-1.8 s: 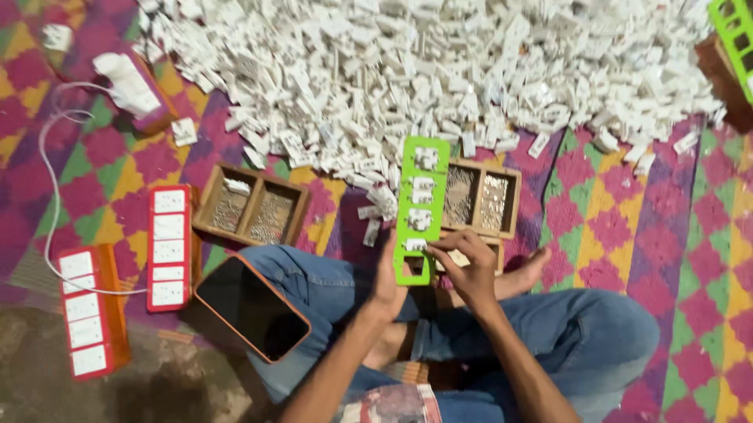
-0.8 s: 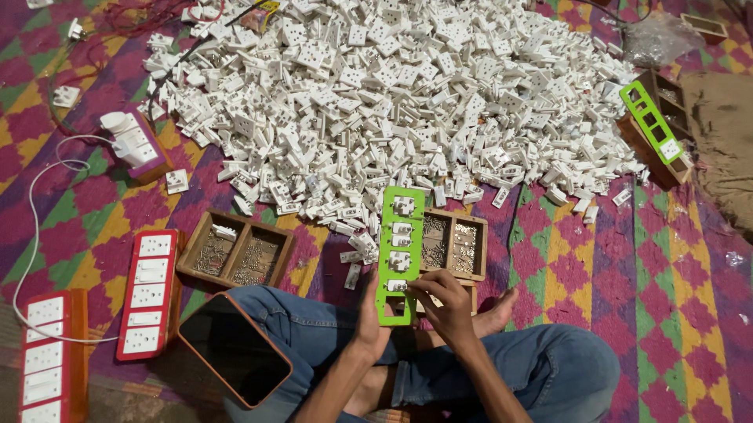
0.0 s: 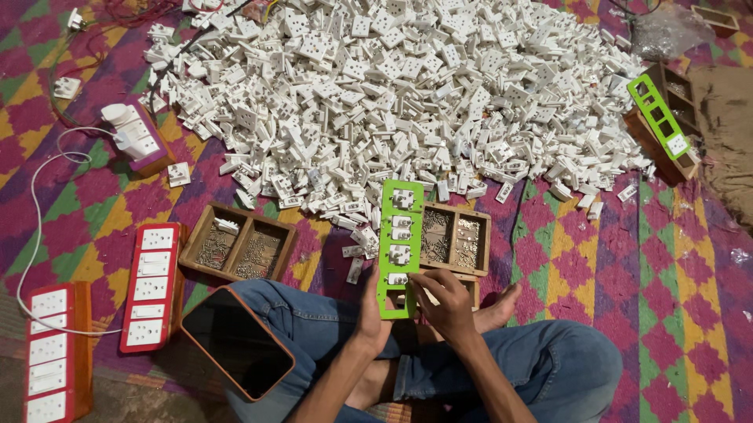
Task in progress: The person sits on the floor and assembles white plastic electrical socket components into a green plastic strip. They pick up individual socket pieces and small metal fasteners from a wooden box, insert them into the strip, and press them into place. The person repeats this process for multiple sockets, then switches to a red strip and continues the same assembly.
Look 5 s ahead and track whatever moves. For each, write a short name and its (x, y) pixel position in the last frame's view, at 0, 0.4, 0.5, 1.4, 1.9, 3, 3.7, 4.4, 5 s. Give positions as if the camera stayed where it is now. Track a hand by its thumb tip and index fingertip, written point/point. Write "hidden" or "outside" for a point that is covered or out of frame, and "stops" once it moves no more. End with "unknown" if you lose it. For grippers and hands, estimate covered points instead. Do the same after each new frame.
green plastic socket strip: (400, 249) (400, 246) (401, 246) (401, 250) (402, 251) (403, 261) (390, 260) (390, 263) (394, 266)
left hand: (374, 269)/(403, 265) (374, 266)/(401, 260) (375, 266)/(402, 259) (374, 268)/(407, 267) (375, 269)/(404, 267) (376, 275)/(398, 263) (366, 290)/(401, 286) (366, 295)/(399, 289) (368, 300)/(402, 297)
right hand: (413, 286)/(413, 273) (414, 282)/(414, 271) (413, 283)/(415, 270) (413, 285)/(415, 275) (414, 287)/(416, 276) (406, 301)/(426, 281) (407, 319)/(414, 305) (406, 325)/(414, 300) (408, 328)/(413, 312)

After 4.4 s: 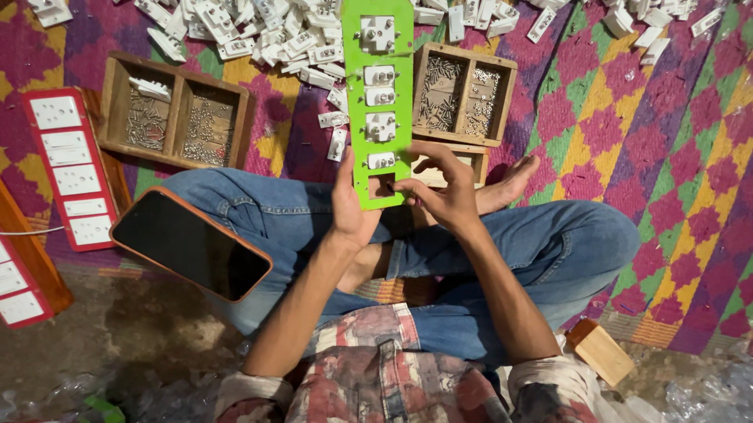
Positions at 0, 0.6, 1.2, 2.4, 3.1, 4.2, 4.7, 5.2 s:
green plastic socket strip: (379, 102) (385, 108) (389, 109) (388, 109) (393, 107) (474, 121) stops
left hand: (346, 150)/(390, 139) (349, 157)/(394, 150) (351, 159)/(393, 153) (351, 160)/(393, 155) (361, 160)/(390, 146) (536, 349)/(544, 331) (545, 352)/(540, 321) (519, 331)/(508, 312)
right hand: (397, 185)/(409, 155) (400, 190)/(407, 171) (401, 188)/(410, 164) (401, 187)/(413, 160) (400, 196)/(417, 150) (472, 133)/(458, 126) (469, 134)/(454, 127) (474, 133)/(462, 125)

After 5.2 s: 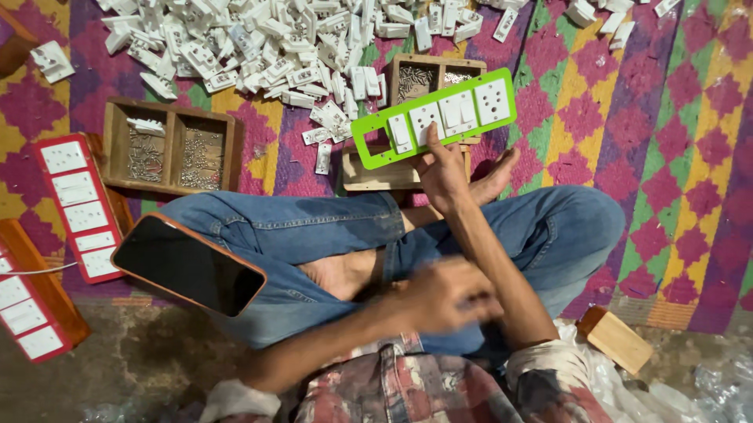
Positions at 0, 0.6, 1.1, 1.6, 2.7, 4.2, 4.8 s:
green plastic socket strip: (434, 118) (398, 139) (387, 141) (416, 109) (322, 157) (319, 168) (329, 170)
left hand: (495, 312)/(484, 296) (307, 150)/(353, 130) (287, 163)/(325, 170) (356, 169)/(369, 146) (339, 168)/(351, 153) (349, 169)/(353, 162) (356, 177)/(349, 160)
right hand: (434, 128)/(425, 122) (399, 158)/(388, 151) (397, 177)/(402, 141) (410, 154)/(414, 127) (472, 113)/(453, 113) outside outside

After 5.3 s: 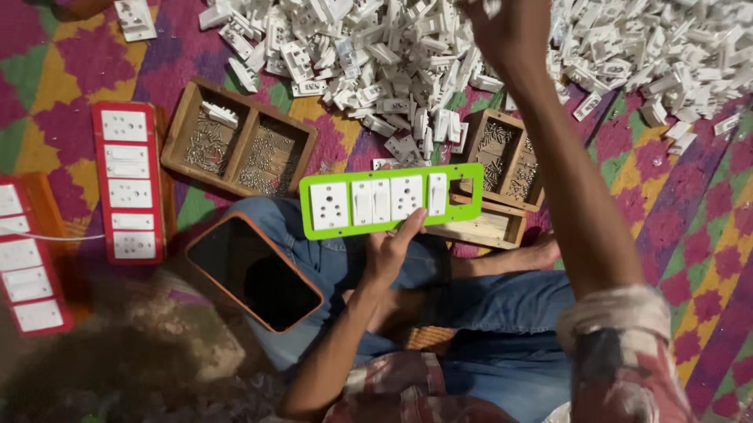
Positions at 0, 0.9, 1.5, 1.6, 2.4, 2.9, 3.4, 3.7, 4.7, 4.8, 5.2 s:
green plastic socket strip: (391, 201) (413, 215) (425, 216) (426, 217) (426, 219) (431, 223) (459, 227) (450, 255) (433, 252) (433, 254) (432, 260)
white square socket piece: hidden (500, 220) (499, 276) (501, 279) (496, 241) (495, 241) (517, 244) (507, 259) (486, 261) stops
left hand: (420, 216)/(418, 211) (438, 232)/(432, 214) (434, 247)/(435, 223) (434, 247)/(435, 225) (440, 235)/(437, 228) (445, 242)/(443, 229) (487, 292)/(478, 275) (479, 288)/(494, 233) (452, 284)/(469, 231) (454, 285)/(471, 234) (464, 297)/(479, 239)
right hand: (471, 27)/outside (495, 249)/(517, 213) (519, 300)/(509, 257) (524, 296)/(511, 256) (485, 262)/(503, 238) (485, 273)/(525, 215) (499, 271)/(525, 216) (493, 284)/(506, 228) (495, 180)/(500, 175) (498, 181)/(505, 177) (538, 210)/(542, 204)

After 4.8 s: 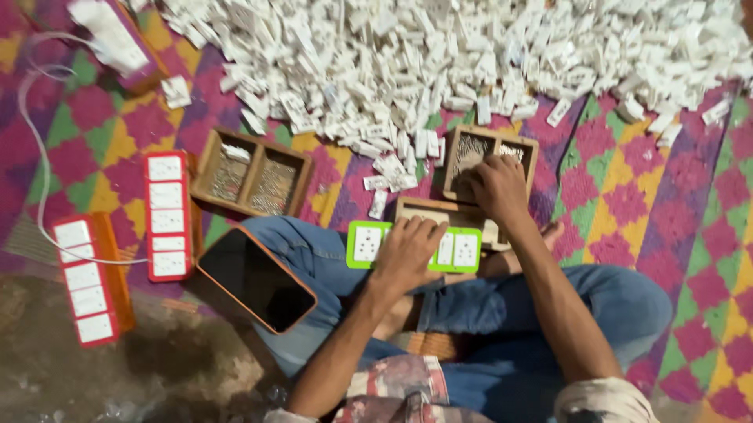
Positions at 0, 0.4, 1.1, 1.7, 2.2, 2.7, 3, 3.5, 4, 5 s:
green plastic socket strip: (414, 247) (410, 250) (415, 240) (415, 243) (417, 237) (422, 214) (382, 223) (389, 221) (391, 225) (413, 240)
white square socket piece: (466, 250) (464, 251) (473, 240) (471, 241) (474, 234) (412, 199) (372, 176) (383, 176) (386, 179) (417, 189)
left hand: (439, 277)/(445, 224) (446, 284)/(448, 225) (449, 267)/(452, 214) (444, 266)/(454, 219) (448, 261)/(467, 220) (429, 239)/(423, 187) (351, 195)/(391, 180) (362, 196)/(402, 184) (365, 199)/(404, 187) (390, 202)/(431, 201)
right hand: (472, 178)/(478, 173) (502, 193)/(506, 187) (479, 239)/(482, 228) (475, 240)/(481, 233) (484, 231)/(497, 217) (546, 184)/(542, 183) (485, 178)/(483, 167) (497, 171)/(497, 164) (499, 169)/(507, 155) (482, 187)/(490, 186)

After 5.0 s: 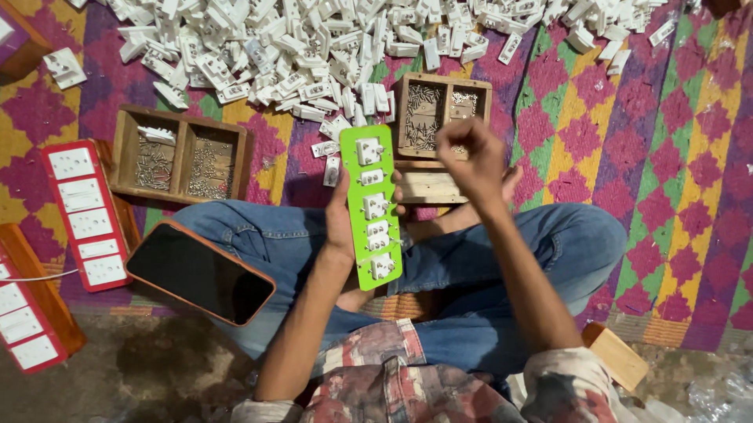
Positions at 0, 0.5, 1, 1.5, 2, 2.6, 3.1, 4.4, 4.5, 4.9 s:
green plastic socket strip: (372, 208) (383, 213) (385, 214) (388, 216) (383, 215) (382, 214) (380, 212) (379, 217) stops
white square socket piece: (369, 150) (385, 159) (388, 161) (394, 165) (386, 160) (385, 160) (383, 158) (383, 156) (383, 156) (380, 150)
left hand: (341, 170)/(386, 163) (355, 174)/(398, 172) (355, 175)/(401, 176) (360, 175)/(410, 176) (347, 174)/(405, 171) (346, 171)/(405, 171) (345, 171)/(403, 169) (345, 168)/(402, 169) (345, 167)/(402, 167) (339, 160)/(398, 160)
right hand: (440, 140)/(449, 138) (409, 165)/(409, 155) (409, 167)/(409, 155) (408, 167)/(420, 159) (410, 177)/(416, 161) (412, 176)/(414, 165) (410, 175)/(411, 156) (409, 174)/(410, 165) (408, 172)/(409, 160) (405, 162)/(406, 148)

